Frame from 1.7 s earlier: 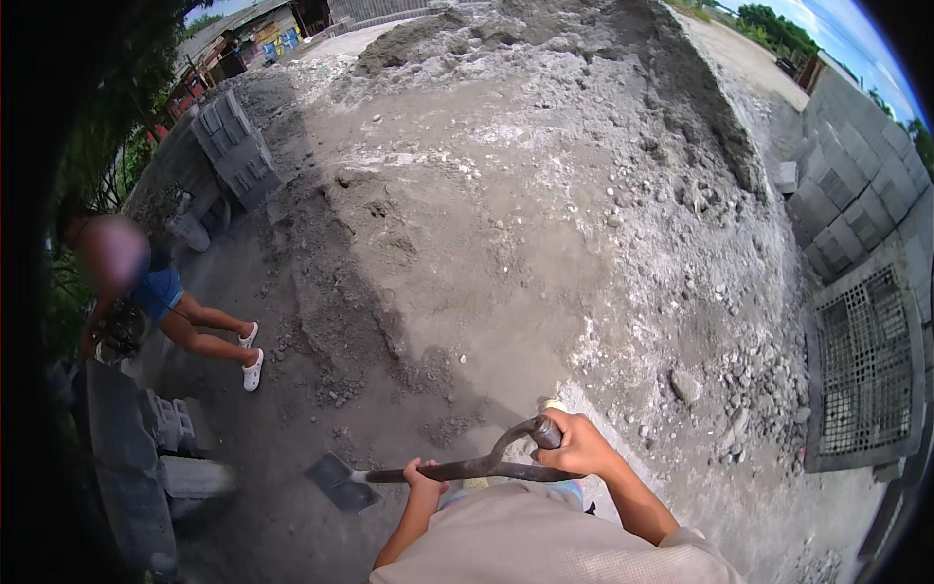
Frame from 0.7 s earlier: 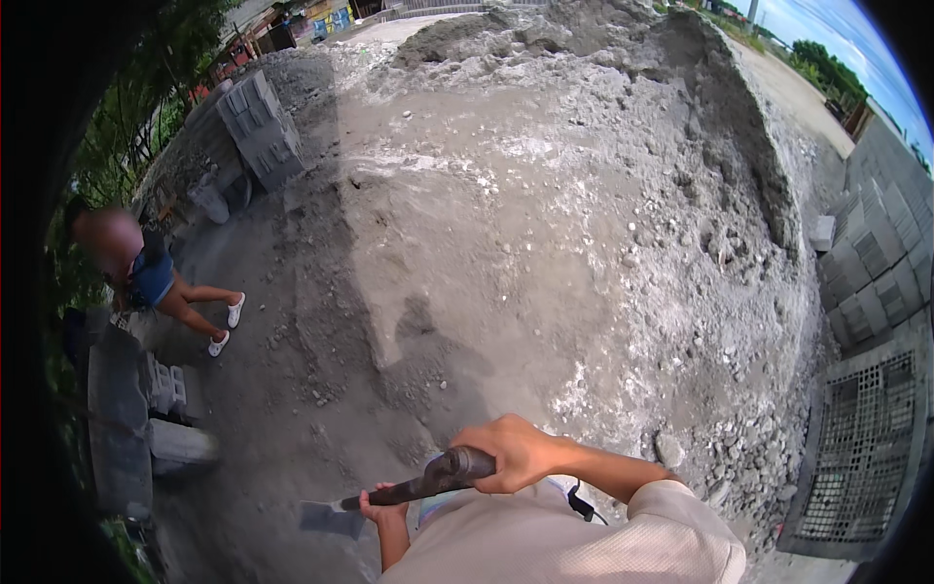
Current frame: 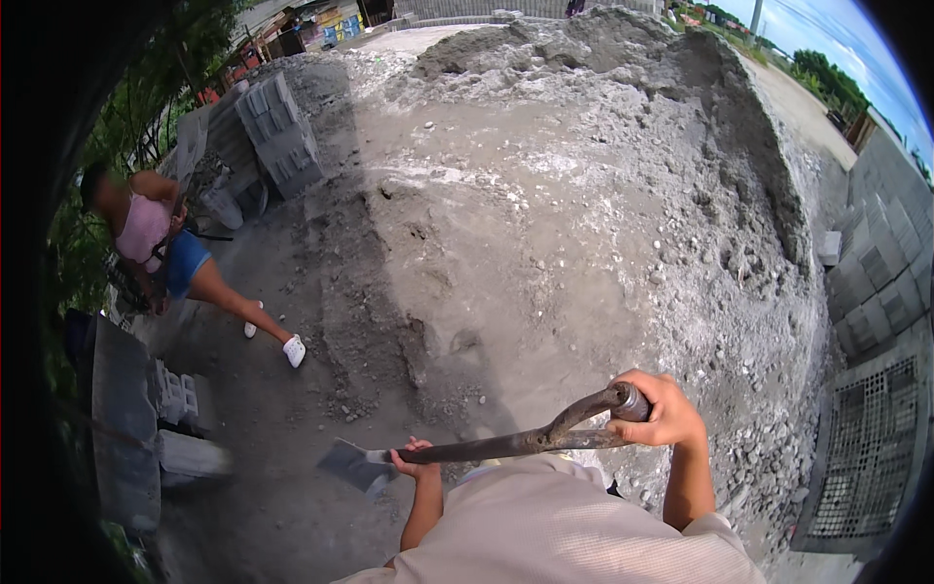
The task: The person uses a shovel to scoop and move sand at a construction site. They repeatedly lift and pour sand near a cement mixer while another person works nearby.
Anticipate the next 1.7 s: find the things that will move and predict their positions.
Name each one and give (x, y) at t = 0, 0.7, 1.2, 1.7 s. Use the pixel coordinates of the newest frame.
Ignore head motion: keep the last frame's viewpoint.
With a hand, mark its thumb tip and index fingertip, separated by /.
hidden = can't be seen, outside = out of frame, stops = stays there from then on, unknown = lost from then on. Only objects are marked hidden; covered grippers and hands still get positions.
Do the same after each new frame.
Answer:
metal shovel with dark D-handle: (460, 453) (423, 474) (422, 496) (402, 496)
left hand: (387, 449)/(405, 444) (363, 504)/(373, 507) (381, 533)/(389, 534) (377, 523)/(387, 521)
right hand: (612, 431)/(614, 394) (518, 381)/(516, 361) (471, 392)/(470, 371) (468, 386)/(469, 368)

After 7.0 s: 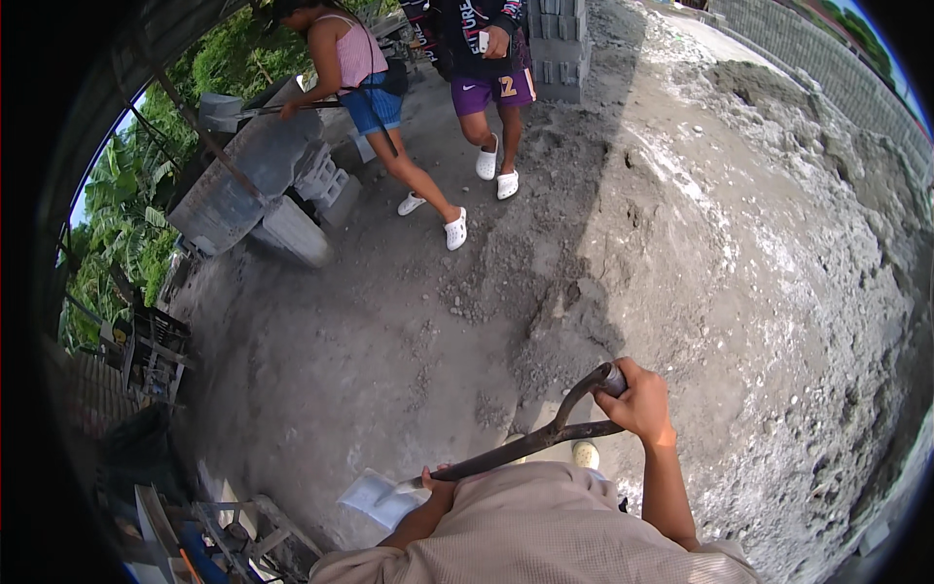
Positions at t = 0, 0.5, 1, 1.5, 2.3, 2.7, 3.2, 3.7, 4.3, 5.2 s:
metal shovel with dark D-handle: (474, 466) (482, 465) (487, 471) (486, 487) (494, 470) (514, 443) (606, 412) (661, 448) (598, 403) (512, 453)
left hand: (424, 467)/(439, 472) (423, 470)/(440, 474) (429, 478)/(446, 481) (441, 494)/(460, 493) (427, 476)/(444, 480) (468, 423)/(471, 429) (600, 402)/(599, 409) (681, 464)/(676, 468) (607, 402)/(603, 407) (530, 486)/(524, 490)
right hand: (600, 393)/(615, 376) (606, 395)/(620, 380) (615, 398)/(626, 382) (612, 388)/(620, 370) (617, 400)/(629, 383) (676, 452)/(691, 449) (761, 502)/(751, 517) (742, 536)/(725, 553) (656, 536)/(635, 548) (531, 479)/(514, 493)

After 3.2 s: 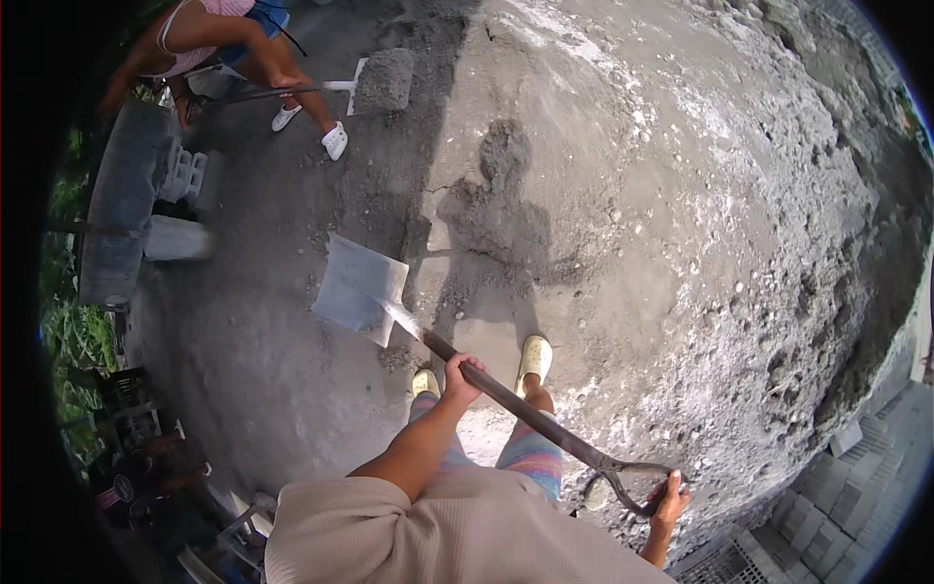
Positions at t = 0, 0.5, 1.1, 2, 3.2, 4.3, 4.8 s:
metal shovel with dark D-handle: (470, 374) (563, 386) (478, 342) (395, 423) (254, 378) (422, 444) (397, 340)
left hand: (469, 353)/(470, 361) (588, 405)/(583, 410) (492, 336)/(488, 343) (424, 451)/(421, 455) (278, 353)/(276, 358) (427, 477)/(422, 478) (415, 335)/(411, 338)
right hand: (679, 474)/(668, 487) (656, 508)/(638, 524) (555, 506)/(534, 518) (411, 456)/(402, 470) (349, 530)/(347, 533) (416, 581)/(399, 578) (393, 507)/(375, 501)

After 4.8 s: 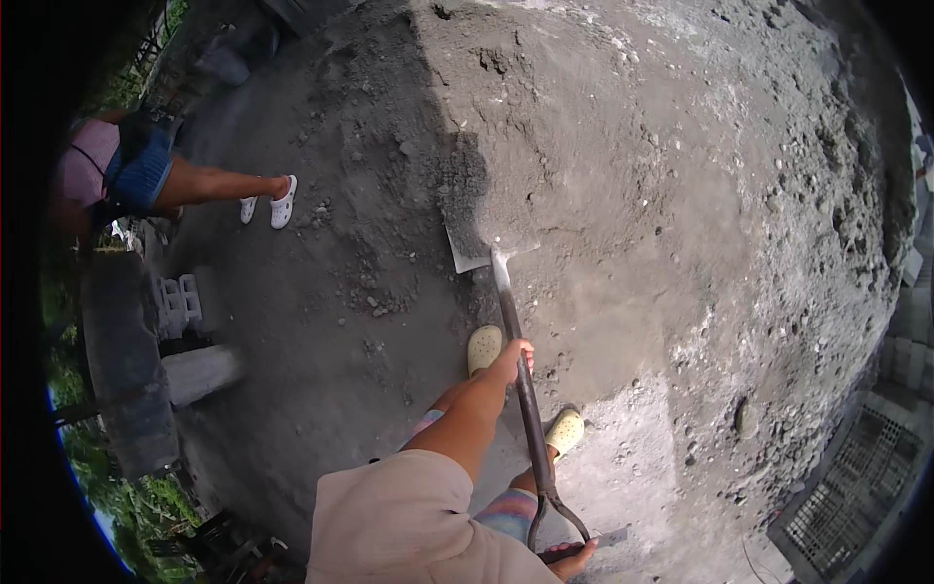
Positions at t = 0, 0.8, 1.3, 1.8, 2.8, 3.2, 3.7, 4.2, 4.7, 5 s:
metal shovel with dark D-handle: (521, 362) (561, 490) (233, 396) (161, 415) (514, 495) (540, 495) (550, 483) (540, 409) (524, 420) (537, 459)
left hand: (534, 347)/(530, 354) (610, 506)/(607, 508) (251, 375)/(251, 377) (168, 371)/(171, 377) (519, 453)/(511, 455) (547, 462)/(539, 463) (559, 479)/(553, 481) (545, 426)/(543, 429) (537, 419)/(532, 419) (562, 474)/(557, 476)
right hand: (603, 544)/(579, 549) (606, 516)/(590, 529) (404, 483)/(406, 495) (245, 487)/(255, 493) outside outside outside (599, 576)/(578, 580) (591, 573)/(573, 576) (623, 580)/outside

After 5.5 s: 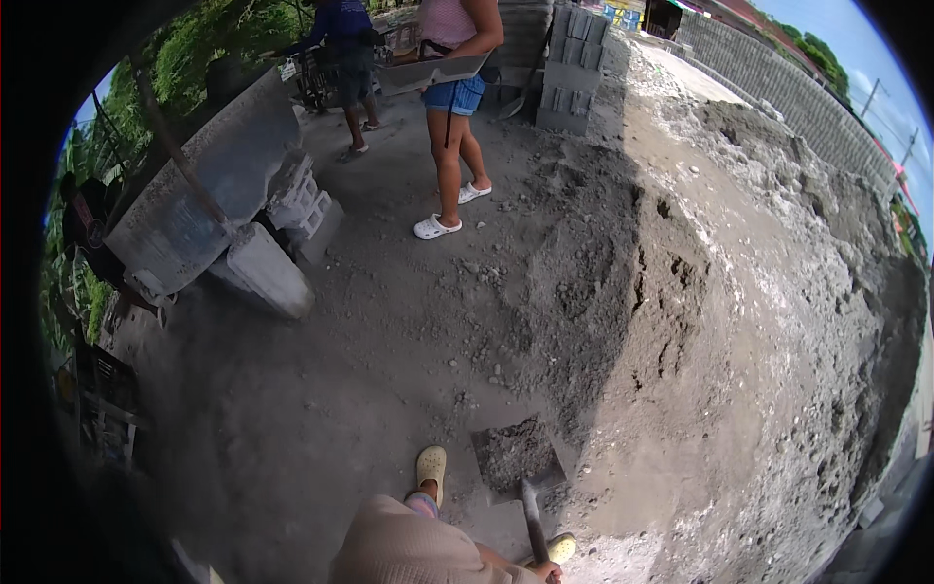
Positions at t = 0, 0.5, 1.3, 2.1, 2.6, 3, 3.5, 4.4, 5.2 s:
metal shovel with dark D-handle: (536, 537) (255, 170) (564, 500) outside (417, 581) outside outside outside outside
left hand: (562, 566)/(556, 567) (291, 164)/(286, 167) (577, 469)/(574, 471) (388, 549)/(389, 549) outside outside outside outside (204, 575)/(208, 574)
right hand: (610, 582)/outside (437, 332)/(421, 356) outside outside outside outside outside outside outside

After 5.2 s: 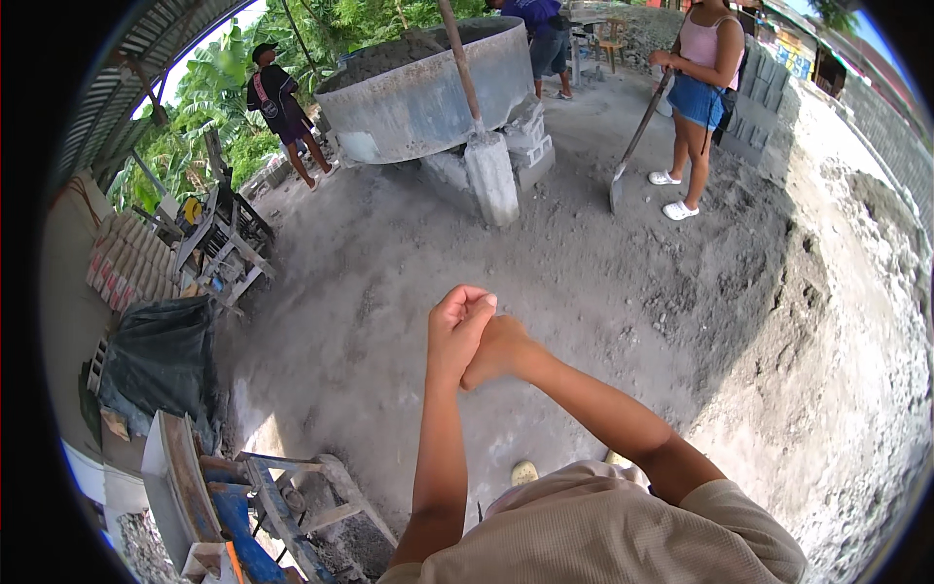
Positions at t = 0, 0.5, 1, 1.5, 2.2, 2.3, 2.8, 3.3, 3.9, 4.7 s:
metal shovel with dark D-handle: (493, 368) (524, 357) (517, 352) (514, 363) (501, 363) (506, 360) (524, 354) (528, 355) (526, 358) (491, 354)
left hand: (491, 300)/(490, 303) (531, 291)/(529, 294) (537, 271)/(536, 277) (529, 283)/(528, 289) (528, 278)/(526, 282) (536, 277)/(534, 280) (555, 270)/(553, 272) (556, 278)/(552, 279) (575, 286)/(571, 290) (500, 273)/(499, 277)
right hand: (475, 381)/(475, 365) (495, 370)/(498, 354) (501, 354)/(503, 337) (495, 364)/(494, 345) (493, 360)/(491, 341) (496, 356)/(495, 337) (507, 352)/(513, 330) (507, 354)/(510, 333) (521, 357)/(521, 333) (476, 355)/(473, 333)

